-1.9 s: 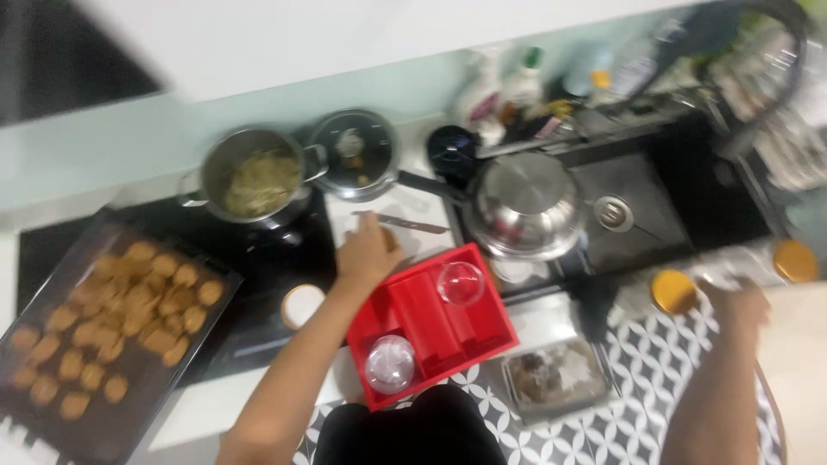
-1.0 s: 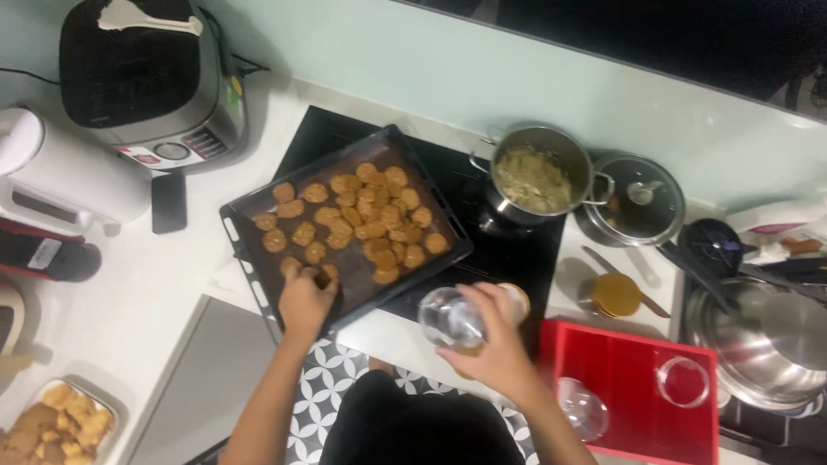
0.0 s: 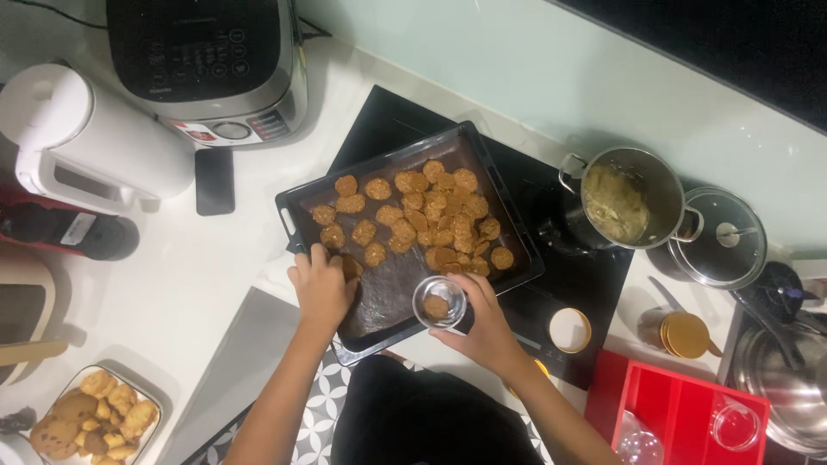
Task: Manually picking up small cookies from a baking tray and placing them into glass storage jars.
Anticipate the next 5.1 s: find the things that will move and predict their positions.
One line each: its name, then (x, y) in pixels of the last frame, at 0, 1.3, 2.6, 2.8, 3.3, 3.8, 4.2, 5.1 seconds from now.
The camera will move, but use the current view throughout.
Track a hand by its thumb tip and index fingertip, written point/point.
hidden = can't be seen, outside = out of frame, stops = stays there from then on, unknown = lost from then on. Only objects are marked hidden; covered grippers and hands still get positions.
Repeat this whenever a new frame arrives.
clear jar: (439, 302) (440, 304) (455, 308) (453, 307) (453, 310) (457, 307) (456, 305) (464, 300)
small round cookie: (373, 254) (373, 254) (394, 256) (444, 304) hidden hidden hidden hidden
small round cookie: (363, 232) (363, 232) (363, 232) (363, 232) (363, 232) (368, 228) (453, 303) hidden
left hand: (356, 284)/(340, 265) (433, 317)/(418, 289) (392, 275)/(375, 259) (432, 325)/(421, 296) (403, 275)/(401, 269) (369, 246)/(351, 230) (452, 326)/(436, 302) (352, 250)/(319, 246)
right hand: (434, 336)/(451, 276) (433, 331)/(449, 278) (445, 344)/(463, 274) (444, 346)/(456, 275) (446, 349)/(457, 281) (456, 350)/(460, 275) (446, 345)/(463, 277) (453, 336)/(475, 274)

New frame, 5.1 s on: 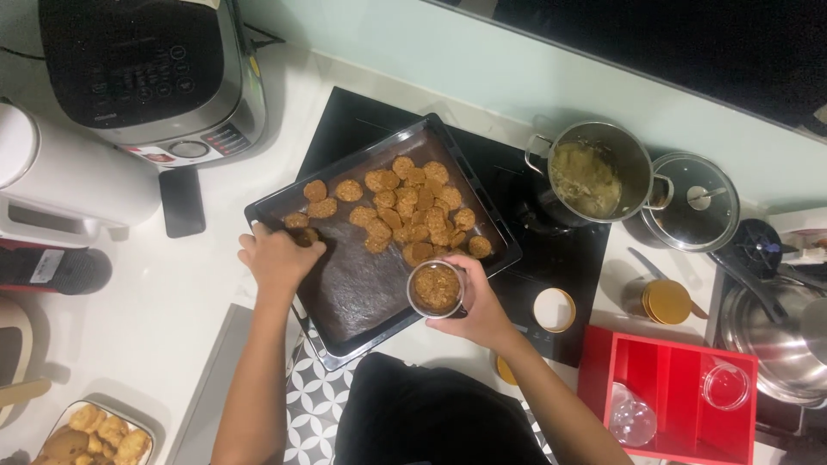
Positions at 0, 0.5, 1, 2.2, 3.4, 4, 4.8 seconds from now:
clear jar: (437, 288) (435, 308) (439, 289) (425, 291) (436, 287) (461, 269) (449, 289)
left hand: (322, 251)/(288, 250) (401, 331)/(416, 318) (309, 231)/(297, 226) (412, 311)/(403, 297) (447, 298)/(420, 289) (375, 250)/(356, 232) (431, 305)/(418, 279)
right hand: (429, 325)/(445, 261) (445, 346)/(409, 276) (440, 331)/(432, 258) (409, 320)/(432, 261) (427, 302)/(450, 261) (437, 294)/(481, 248) (432, 320)/(445, 257)

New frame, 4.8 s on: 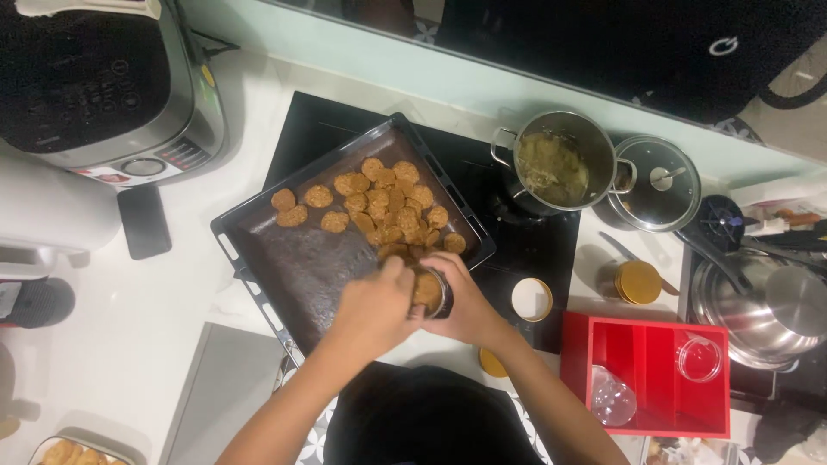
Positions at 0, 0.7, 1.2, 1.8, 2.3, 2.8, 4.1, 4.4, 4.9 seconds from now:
clear jar: (432, 292) (473, 282) (450, 278) (436, 293) (478, 278) (474, 274) (477, 269) (468, 271) (466, 264)
left hand: (414, 309)/(400, 283) (414, 289)/(411, 263) (400, 268)/(401, 266) (432, 294)/(422, 293) (391, 272)/(393, 262) (408, 293)/(388, 276) (405, 290)/(391, 274) (400, 284)/(385, 273) (406, 292)/(399, 273)
right hand: (417, 324)/(425, 261) (451, 308)/(492, 257) (443, 318)/(453, 253) (428, 328)/(432, 264) (462, 308)/(491, 254) (454, 301)/(490, 251) (457, 297)/(494, 245) (453, 300)/(485, 246) (451, 293)/(481, 239)

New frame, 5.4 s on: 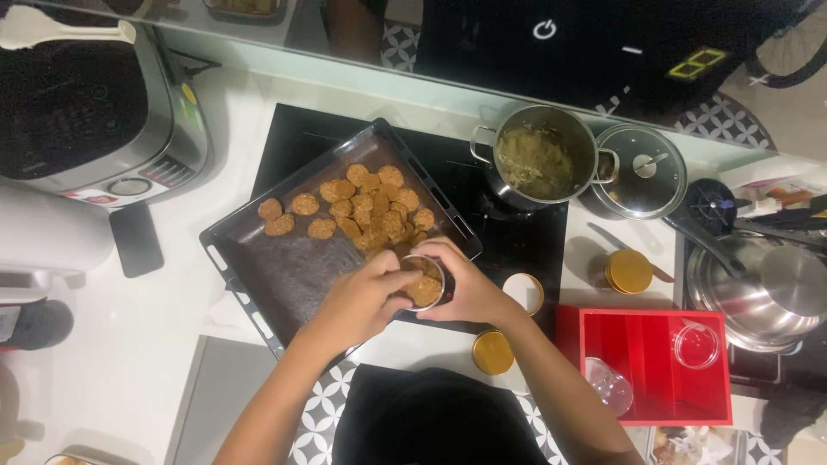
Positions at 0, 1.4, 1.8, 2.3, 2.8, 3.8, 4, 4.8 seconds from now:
clear jar: (423, 282) (446, 269) (427, 277) (425, 290) (417, 293) (600, 329) (602, 336) (571, 335)
gold lid with white inside: (523, 293) (523, 293) (523, 293) (523, 293) (523, 293) (529, 292) (577, 333) (735, 413)
small round cookie: (270, 208) (278, 206) (425, 290) hidden hidden hidden hidden hidden
left hand: (408, 303)/(415, 274) (275, 211)/(265, 217) (391, 279)/(384, 269) (407, 307)/(411, 289) (406, 298)/(397, 289) (494, 305)/(500, 247) (523, 333)/(536, 262) (653, 375)/(622, 327)
right hand: (421, 317)/(415, 253) (426, 298)/(467, 241) (410, 306)/(441, 250) (411, 320)/(434, 261) (404, 326)/(429, 263) (583, 360)/(636, 306) (600, 376)/(633, 314) (577, 373)/(611, 320)

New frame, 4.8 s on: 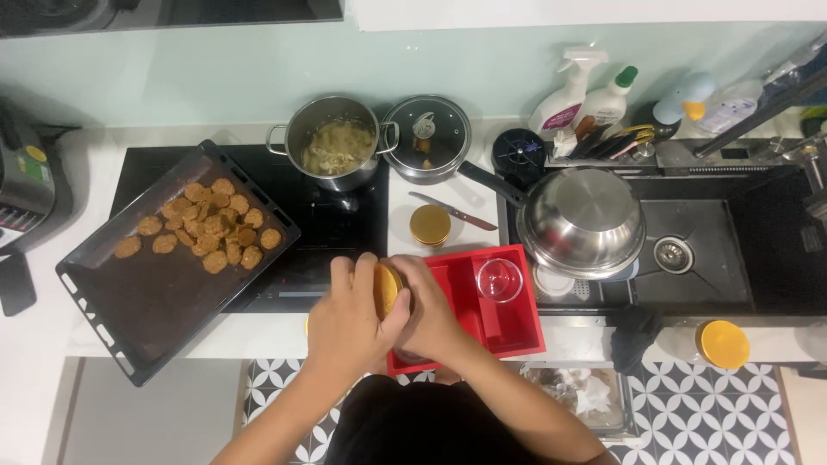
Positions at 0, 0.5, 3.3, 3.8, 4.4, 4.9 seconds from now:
clear jar: (401, 292) (388, 282) (403, 229) stops
gold lid with white inside: (385, 289) (349, 293) (403, 223) stops
clear jar: (815, 344) hidden hidden (457, 384) (317, 319) (327, 323)
gold lid: hidden hidden hidden (421, 414) (275, 335) (256, 330)
left hand: (409, 297)/(374, 257) (378, 320)/(369, 259) (420, 294)/(430, 275) (450, 441)/(449, 391) (297, 296)/(316, 306) (292, 337)/(302, 317)
right hand: (373, 317)/(390, 259) (386, 317)/(377, 248) unknown

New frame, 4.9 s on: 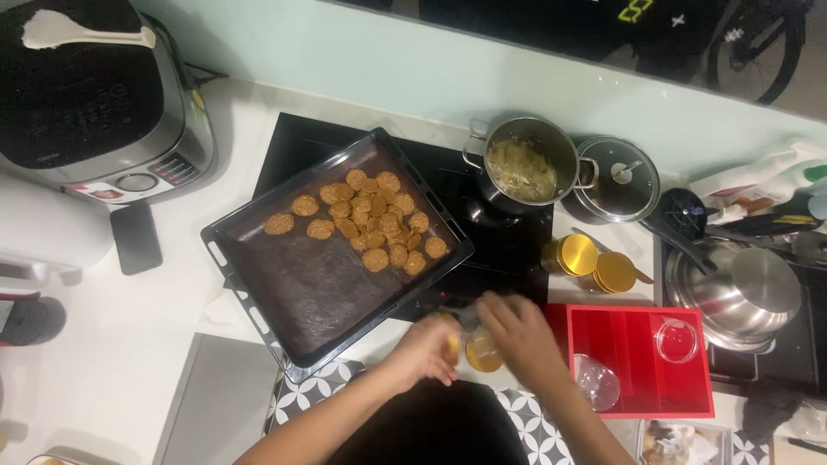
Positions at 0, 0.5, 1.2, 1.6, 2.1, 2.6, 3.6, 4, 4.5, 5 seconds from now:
clear jar: (481, 336) (491, 283) (446, 298) (448, 290) (441, 290) (455, 293) (445, 287) (445, 294) (449, 282) (438, 292)
left hand: (465, 350)/(448, 323) (399, 242)/(375, 237) (441, 307)/(440, 294) (373, 249)/(365, 240) (430, 295)/(421, 287) (381, 278)/(362, 264) (411, 299)/(388, 280) (428, 285)/(416, 274) (342, 241)/(332, 238) (436, 303)/(435, 292)
right hand: (494, 343)/(485, 300) (471, 318)/(508, 259) (434, 328)/(446, 269) (435, 321)/(454, 262) (429, 323)/(442, 262) (443, 323)/(457, 266) (434, 319)/(451, 259) (428, 323)/(451, 266) (436, 314)/(457, 255) (428, 324)/(438, 263)

